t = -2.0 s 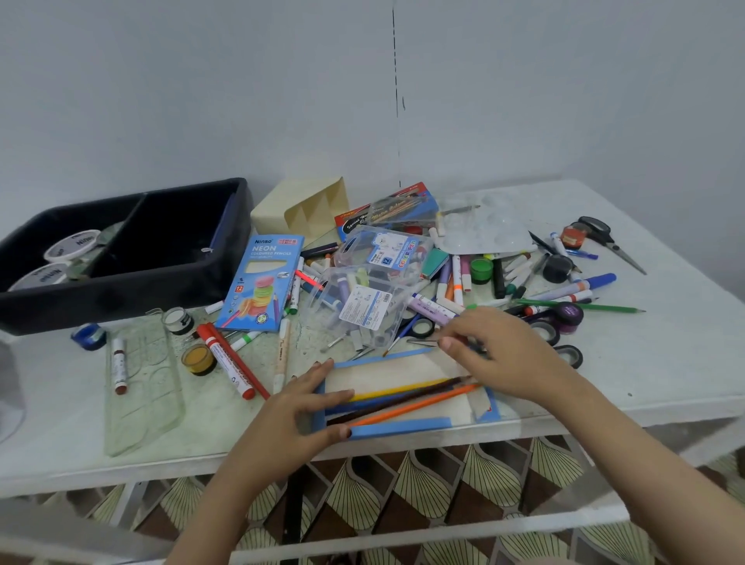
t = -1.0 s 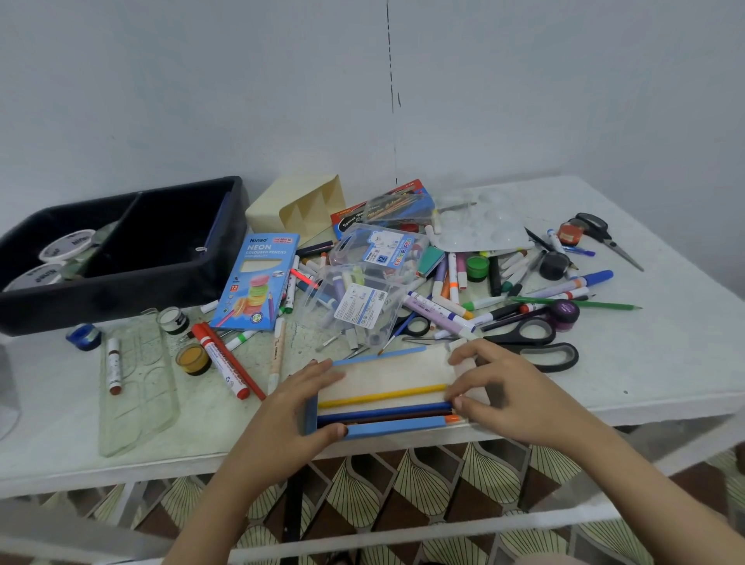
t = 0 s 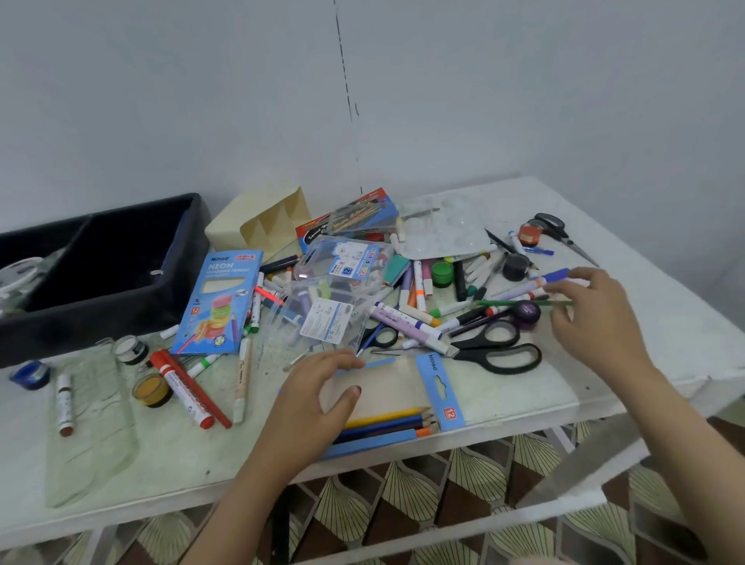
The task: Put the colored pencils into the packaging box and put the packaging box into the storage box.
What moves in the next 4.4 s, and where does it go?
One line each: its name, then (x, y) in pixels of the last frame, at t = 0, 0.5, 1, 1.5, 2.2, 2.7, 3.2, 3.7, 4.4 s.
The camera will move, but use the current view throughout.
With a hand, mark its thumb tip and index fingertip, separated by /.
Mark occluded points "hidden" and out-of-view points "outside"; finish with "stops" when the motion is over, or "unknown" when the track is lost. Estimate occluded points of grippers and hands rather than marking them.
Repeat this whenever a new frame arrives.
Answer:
green pencil: (536, 303) (533, 258) (450, 326) (415, 320) (451, 307) (428, 318) (418, 321) (428, 328) (408, 361)
black pencil: (508, 248) (508, 248) (508, 248) (508, 242) (466, 289) (420, 310) (414, 319) (421, 324) (402, 350)
dark purple pencil: (482, 323) (482, 323) (482, 323) (482, 323) (482, 323) (499, 320) (510, 311) (486, 326) (417, 369)
left hand: (360, 388)/(370, 365) (419, 346)/(433, 321) (477, 304)/(495, 306) (425, 291)/(449, 294) (458, 281)/(489, 284) (439, 284)/(467, 286) (428, 289)/(459, 292) (442, 294)/(476, 301) (435, 332)/(472, 339)
right hand: (563, 309)/(550, 292) (558, 268)/(571, 264) (473, 257)/(473, 264) (534, 259)/(537, 264) (499, 218)/(492, 221) (561, 297)/(556, 290) (560, 289)/(560, 289) (517, 249)/(518, 246) (427, 279)/(414, 261)

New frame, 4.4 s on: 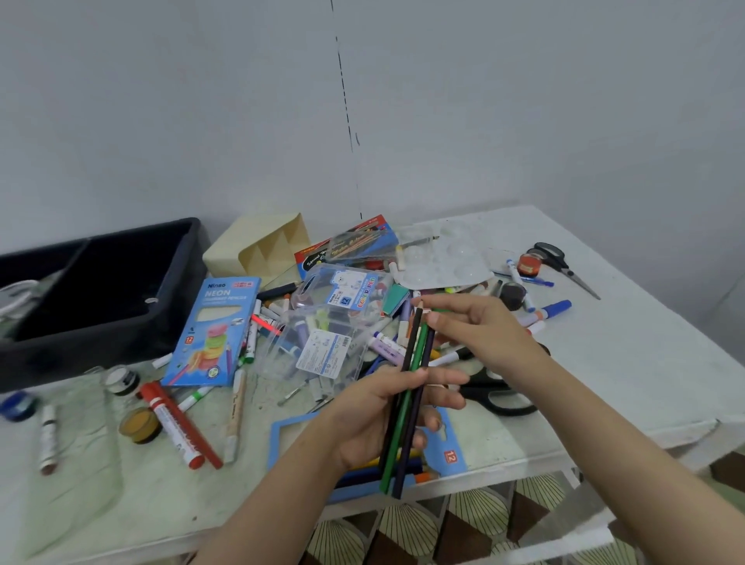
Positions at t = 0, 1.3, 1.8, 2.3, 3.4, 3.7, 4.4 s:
green pencil: (405, 405) (341, 329) (334, 329) (333, 329) (368, 359) (362, 370) (331, 420)
black pencil: (399, 394) (334, 328) (326, 325) (324, 326) (359, 355) (352, 367) (317, 416)
dark purple pencil: (414, 410) (346, 321) (338, 319) (336, 319) (373, 353) (367, 366) (330, 426)
brown pencil: (413, 242) (413, 242) (406, 242) (399, 244) (391, 336) (376, 367) (346, 425)
left hand: (433, 375)/(471, 383) (349, 297)/(368, 284) (340, 296)/(359, 284) (338, 297)/(359, 285) (389, 323)/(422, 320) (388, 335)/(418, 330) (361, 391)/(395, 385)
right hand: (425, 316)/(412, 297) (447, 229)/(437, 223) (445, 228)/(434, 232) (445, 234)/(444, 235) (379, 258)/(387, 262) (380, 282)/(374, 272) (361, 342)/(350, 339)

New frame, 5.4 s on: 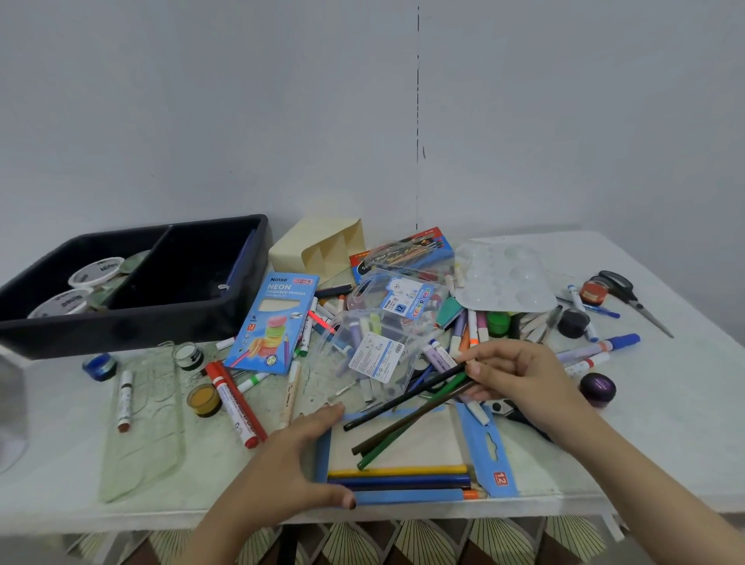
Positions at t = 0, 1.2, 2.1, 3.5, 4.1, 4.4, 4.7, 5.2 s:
green pencil: (413, 419) (394, 444) stops
black pencil: (405, 397) (403, 420) (402, 419) (365, 429) stops
dark purple pencil: (410, 417) (397, 462) stops
brown pencil: (417, 419) (412, 446) (400, 460) (393, 457) stops
red pencil: (242, 404) (242, 404) (242, 404) (242, 404) (242, 404) (242, 404) (231, 400) (197, 369)
left hand: (360, 498)/(350, 400) (364, 496)/(364, 409) (392, 494)/(392, 417) (390, 491)/(382, 430) (279, 418)/(285, 398) (232, 422)/(250, 394) (214, 401)/(227, 371) (201, 348)/(215, 334)
right hand: (467, 370)/(456, 361) (450, 408)/(442, 409) (454, 450)/(441, 417) (458, 463)/(459, 430) (384, 362)/(384, 372) (269, 407)/(275, 399) (231, 415)/(254, 413) (215, 395)/(229, 395)

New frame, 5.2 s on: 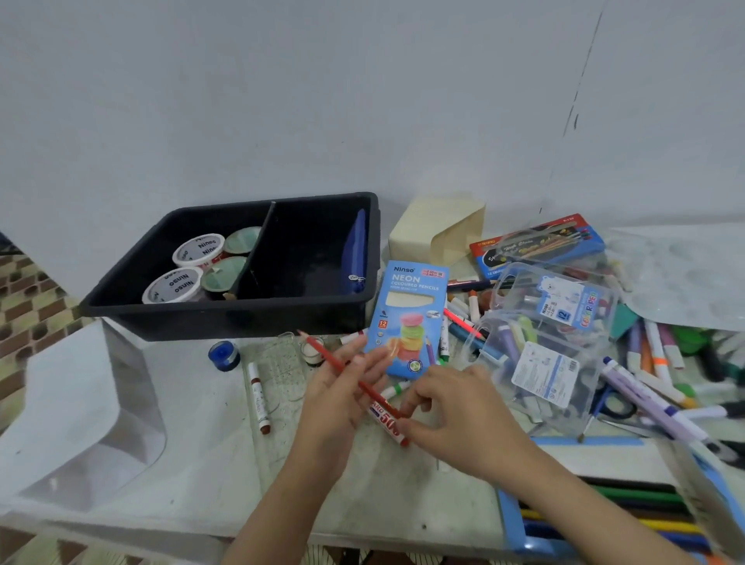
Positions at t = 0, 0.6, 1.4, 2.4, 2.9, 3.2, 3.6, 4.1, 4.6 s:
red pencil: (352, 377) (361, 371) (372, 354) (389, 339) (396, 317) (409, 328) (403, 316) (405, 321) (404, 327)
neon pink pencil: (463, 325) (454, 310) (525, 275) (394, 327) (395, 301) (413, 312) (401, 308) (407, 312) (406, 318)
navy blue pencil: (470, 284) (470, 284) (470, 284) (459, 251) (447, 270) (418, 312) (415, 307) (418, 310) (417, 316)
dark green pencil: hidden hidden hidden (471, 280) (471, 280) (471, 280) (453, 285) (451, 257) (461, 232)
left hand: (362, 355)/(368, 338) (361, 347)/(386, 334) (373, 329)/(398, 318) (404, 300)/(428, 298) (412, 282)/(427, 282) (424, 280)/(449, 288) (417, 280)/(441, 281) (417, 285)/(441, 285) (415, 294)/(441, 294)
right hand: (390, 414)/(400, 413) (475, 305)/(478, 314) (532, 193)/(521, 193) (488, 224)/(485, 233) (471, 193)/(467, 201) (446, 232)/(446, 245) (470, 270)/(466, 275) (470, 252)/(459, 253) (462, 236)/(459, 231)

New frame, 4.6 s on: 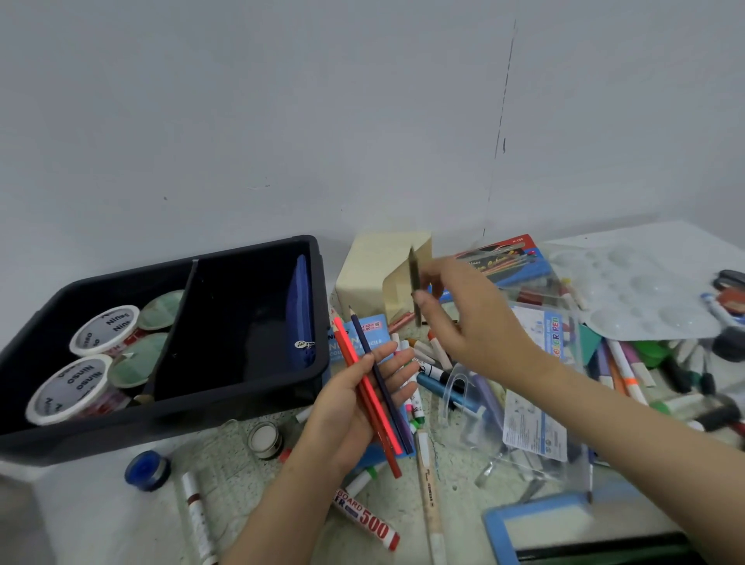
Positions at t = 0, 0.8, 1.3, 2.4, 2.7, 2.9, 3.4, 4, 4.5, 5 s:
light blue pencil box tray: (594, 534) (594, 534) (594, 534) (594, 534) (592, 549) (587, 546) (577, 535) (581, 534) (577, 539) (575, 538)
red pencil: (368, 402) (400, 481) (427, 528) (641, 521) (660, 512) (646, 521) (628, 524) (621, 529) (621, 529) (607, 528)
neon pink pencil: (368, 384) (410, 460) (441, 523) (672, 552) (677, 530) (663, 537) (642, 532) (621, 543) (628, 542) (622, 544)
navy blue pencil: (381, 380) (423, 461) (450, 521) (680, 555) (678, 531) (664, 539) (635, 541) (632, 553) (614, 560) (609, 557)
dark green pencil: (416, 287) (431, 463) (459, 528) (683, 557) (679, 533) (664, 540) (637, 543) (648, 550) (621, 546) (611, 533)
left hand: (374, 355)/(403, 351) (434, 422)/(477, 427) (468, 451)/(524, 475) (561, 538)/(570, 485) outside/(605, 515) outside/(592, 498) outside/(601, 520) outside/(590, 516) outside/(591, 522) outside/(596, 529)
right hand: (417, 290)/(413, 284) (422, 362)/(405, 322) (456, 399)/(433, 364) (734, 484)/(713, 473) outside (735, 472)/(727, 470) (664, 529)/(669, 449) (741, 531)/(704, 461) (694, 529)/(677, 464) (687, 499)/(675, 445)

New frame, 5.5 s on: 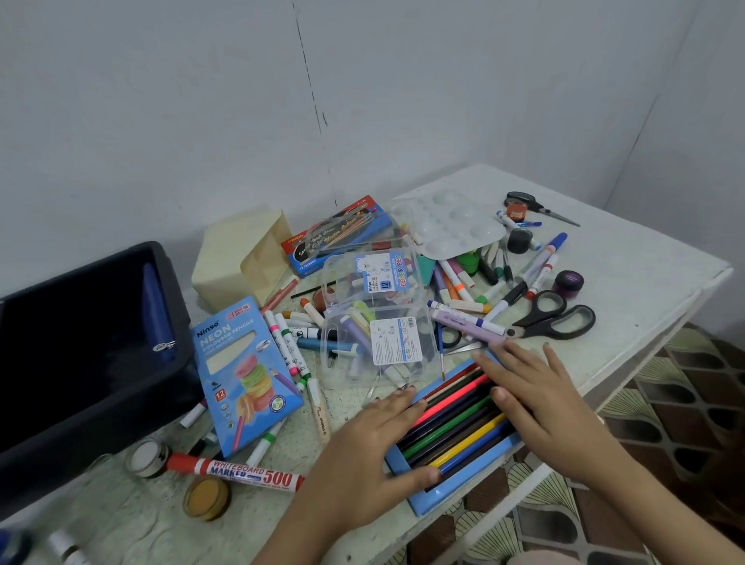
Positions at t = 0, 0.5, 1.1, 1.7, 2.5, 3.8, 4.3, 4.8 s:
light blue pencil box tray: (459, 429) (458, 428) (461, 433) (465, 427) (486, 419) (485, 382) (498, 392) (519, 399)
blue Neon pencil box sleeve: (244, 373) (244, 373) (245, 355) (244, 365) (321, 414) (368, 528) (390, 512) (419, 505)
bunch of yellow, blue, dark and orange pencils: (471, 444) (471, 444) (471, 444) (471, 444) (514, 438) (517, 407) (535, 419) (557, 422)
green pencil: (448, 428) (448, 428) (448, 428) (448, 428) (485, 422) (491, 385) (503, 398) (524, 407)
black pencil: (445, 422) (445, 422) (445, 422) (445, 422) (481, 417) (486, 379) (498, 393) (518, 402)
dark purple pencil: (458, 437) (458, 437) (458, 437) (458, 437) (498, 431) (501, 396) (517, 411) (538, 417)
brown pencil: (453, 432) (453, 432) (453, 432) (453, 432) (492, 427) (496, 390) (511, 406) (532, 412)
red pencil: (442, 389) (442, 389) (442, 389) (442, 389) (476, 397) (478, 360) (490, 375) (511, 387)
neon pink pencil: (449, 400) (449, 400) (449, 400) (449, 400) (478, 410) (486, 375) (499, 387) (518, 401)
navy blue pencil: (446, 411) (446, 411) (446, 411) (446, 411) (474, 415) (478, 377) (490, 391) (511, 401)
dark green pencil: (446, 394) (446, 394) (446, 394) (446, 394) (477, 402) (482, 367) (494, 381) (513, 393)
left hand: (445, 472)/(435, 389) (436, 449)/(425, 382) (290, 363)/(248, 351) (289, 340)/(240, 360) (348, 462)/(290, 367) outside/(376, 468) (420, 564)/(400, 445) (446, 555)/(424, 436)
right hand: (492, 384)/(470, 350) (509, 375)/(483, 369) (488, 453)/(444, 368) (495, 464)/(444, 392) (520, 456)/(464, 387) (525, 422)/(472, 351) (538, 435)/(478, 364) (556, 437)/(493, 373)

